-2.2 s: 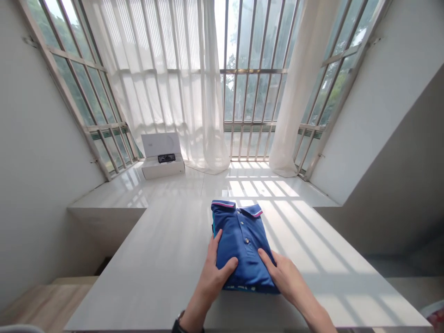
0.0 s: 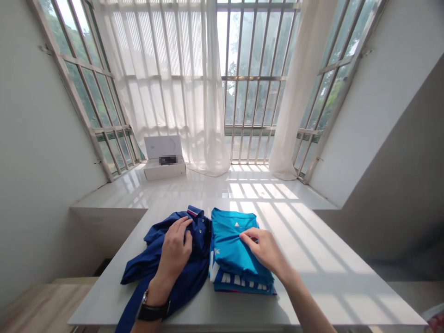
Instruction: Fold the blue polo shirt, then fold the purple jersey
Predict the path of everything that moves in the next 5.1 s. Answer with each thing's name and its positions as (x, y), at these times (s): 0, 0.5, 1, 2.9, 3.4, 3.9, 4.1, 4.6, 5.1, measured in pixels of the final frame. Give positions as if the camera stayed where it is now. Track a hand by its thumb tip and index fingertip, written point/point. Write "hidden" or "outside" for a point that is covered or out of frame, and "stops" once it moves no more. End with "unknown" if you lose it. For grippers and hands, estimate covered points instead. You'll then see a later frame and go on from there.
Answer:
navy blue polo shirt: (170, 259) (153, 283) stops
teal shirt with round emblem: (236, 242) (196, 220) (181, 258) (155, 271) stops
royal blue marathon shirt: hidden (247, 246) (247, 246) (192, 244) (209, 241) stops
teal blue sports shirt: hidden hidden hidden (239, 248) (243, 251) (162, 231) (180, 244) (165, 218) (165, 218)
dark navy shirt with patterned patch: hidden hidden hidden hidden hidden (236, 245) (236, 245) (245, 232) (257, 239)
right hand: (241, 231)/(239, 239) (182, 242)/(183, 244) (238, 242)/(239, 223) (241, 230)/(239, 229) (216, 238)/(212, 227) (227, 248)/(227, 229) (229, 248)/(235, 232) (250, 233)/(253, 236) (264, 231)/(264, 232)

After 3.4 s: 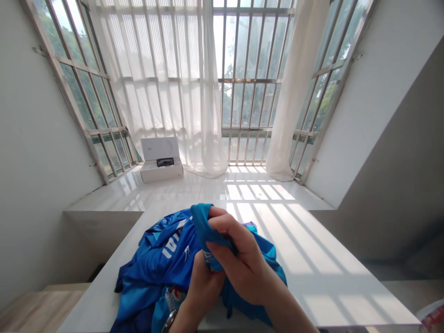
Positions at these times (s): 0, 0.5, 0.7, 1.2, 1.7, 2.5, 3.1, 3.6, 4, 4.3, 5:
teal blue sports shirt: (232, 254) (154, 235) (173, 248) (155, 222) stops
dark navy shirt with patterned patch: hidden (232, 248) (232, 248) (240, 234) (253, 241) (223, 210) (228, 235) (186, 257) (183, 269) stops
bright turquoise shirt: hidden hidden hidden (248, 261) (248, 261) (248, 261) (248, 261) (257, 247) (257, 240) (248, 210) (208, 233)
lavender shirt: hidden hidden hidden hidden hidden hidden hidden hidden (258, 264) (258, 264) (258, 247)
left hand: (222, 247)/(226, 240) (130, 206)/(117, 184) (182, 232)/(183, 218) (190, 234)/(191, 221) (187, 238)/(188, 226) (240, 257)/(224, 224) (181, 195)/(184, 189) (198, 241)/(196, 220) (215, 249)/(213, 230) (228, 218)/(223, 205) (220, 255)/(220, 237)
right hand: (207, 241)/(203, 231) (222, 251)/(223, 231) (225, 251)/(230, 234) (246, 235)/(248, 238) (259, 233)/(259, 234) (235, 198)/(234, 207) (251, 191)/(246, 193) (255, 241)/(258, 238) (254, 212)/(253, 217) (249, 187)/(244, 183) (254, 246)/(259, 243)

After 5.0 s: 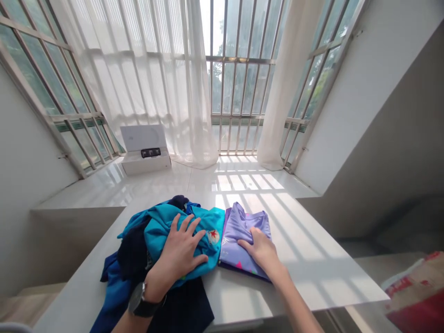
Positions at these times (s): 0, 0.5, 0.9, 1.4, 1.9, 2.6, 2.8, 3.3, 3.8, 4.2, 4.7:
bright turquoise shirt: (187, 236) (210, 217) stops
lavender shirt: (246, 240) (247, 215) (212, 197) (222, 259) (224, 263) (130, 192) (165, 219) (164, 220) (164, 229) (181, 239) (182, 245)
purple jersey with pink stripes: hidden (248, 251) (248, 251) (256, 232) (259, 234) (254, 229) (253, 242) stops
left hand: (206, 252)/(206, 234) (205, 231)/(206, 218) (198, 211)/(186, 186) (204, 281)/(227, 257) (228, 295)/(227, 277) (110, 213)/(49, 192) (164, 241)/(182, 221) (167, 256)/(170, 232) (168, 263)/(166, 266) (171, 282)/(183, 266) (188, 296)/(202, 264)
right hand: (242, 239)/(247, 236) (250, 204)/(253, 208) (239, 181)/(234, 172) (247, 239)/(250, 235) (262, 223)/(274, 234) (262, 199)/(276, 211) (255, 222)/(266, 232) (245, 243)/(246, 248) (247, 243)/(253, 252) stops

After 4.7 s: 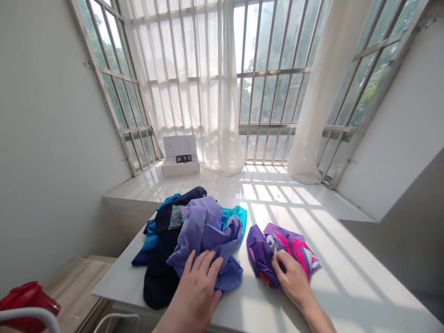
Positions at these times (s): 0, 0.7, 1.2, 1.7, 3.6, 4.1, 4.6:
bright turquoise shirt: (235, 222) (235, 222) (235, 222) (234, 217) (195, 197) (198, 196) (192, 201)
lavender shirt: (207, 242) (198, 243) (198, 243) (198, 243) (180, 231) (184, 236) (182, 237)
left hand: (211, 288)/(225, 262) (262, 252)/(265, 242) (263, 246)/(260, 245) (239, 226)/(240, 221) (186, 194)/(179, 187) (188, 193)/(185, 188) (200, 217)/(195, 204)
right hand: (271, 254)/(278, 267) (291, 252)/(290, 255) (267, 244)/(273, 254) (268, 238)/(276, 251) (270, 236)/(279, 246) stops

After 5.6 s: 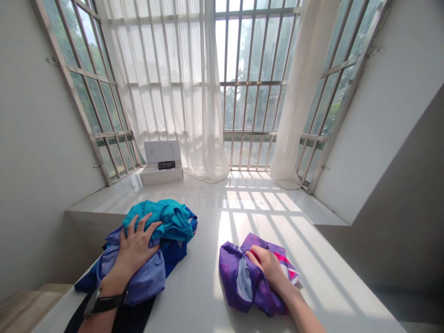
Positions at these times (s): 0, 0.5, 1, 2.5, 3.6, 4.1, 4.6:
purple jersey with pink stripes: (255, 274) (255, 274) (260, 274) outside (205, 328) outside outside
left hand: (153, 241)/(159, 223) (175, 227)/(171, 212) (243, 275)/(246, 269) (181, 230)/(180, 228) (187, 302)/(204, 297) (213, 302)/(215, 313) (155, 233)/(158, 243)
right hand: (248, 250)/(255, 262) (248, 251)/(254, 262) (251, 248)/(253, 258) (432, 239)/(407, 241) (225, 304)/(220, 294) (365, 320)/(379, 317) outside

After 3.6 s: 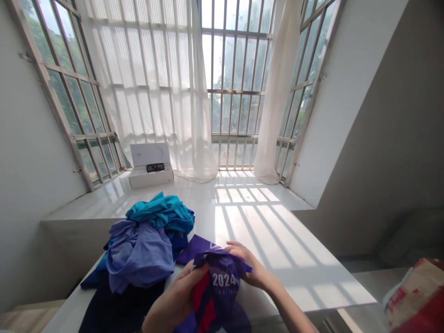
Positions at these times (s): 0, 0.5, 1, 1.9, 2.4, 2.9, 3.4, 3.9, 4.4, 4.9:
purple jersey with pink stripes: (216, 285) (273, 279) (271, 266) (252, 261) (256, 254) (258, 251) (264, 252) (264, 262) (269, 269) (268, 268)
left hand: (204, 262)/(214, 262) (220, 269)/(222, 276) (178, 212)/(181, 219) (226, 237)/(219, 223) (243, 234)/(237, 222) (222, 229)/(216, 220) (231, 229)/(227, 220) (211, 243)/(209, 228) (193, 203)/(194, 199) (227, 228)/(225, 221)
right hand: (229, 270)/(224, 265) (314, 239)/(323, 240) (370, 208)/(383, 197) (269, 247)/(273, 238) (274, 228)/(276, 218) (272, 237)/(276, 225) (267, 250)/(268, 236) (269, 258)/(270, 241) (269, 256)/(272, 241) (263, 259)/(267, 243)

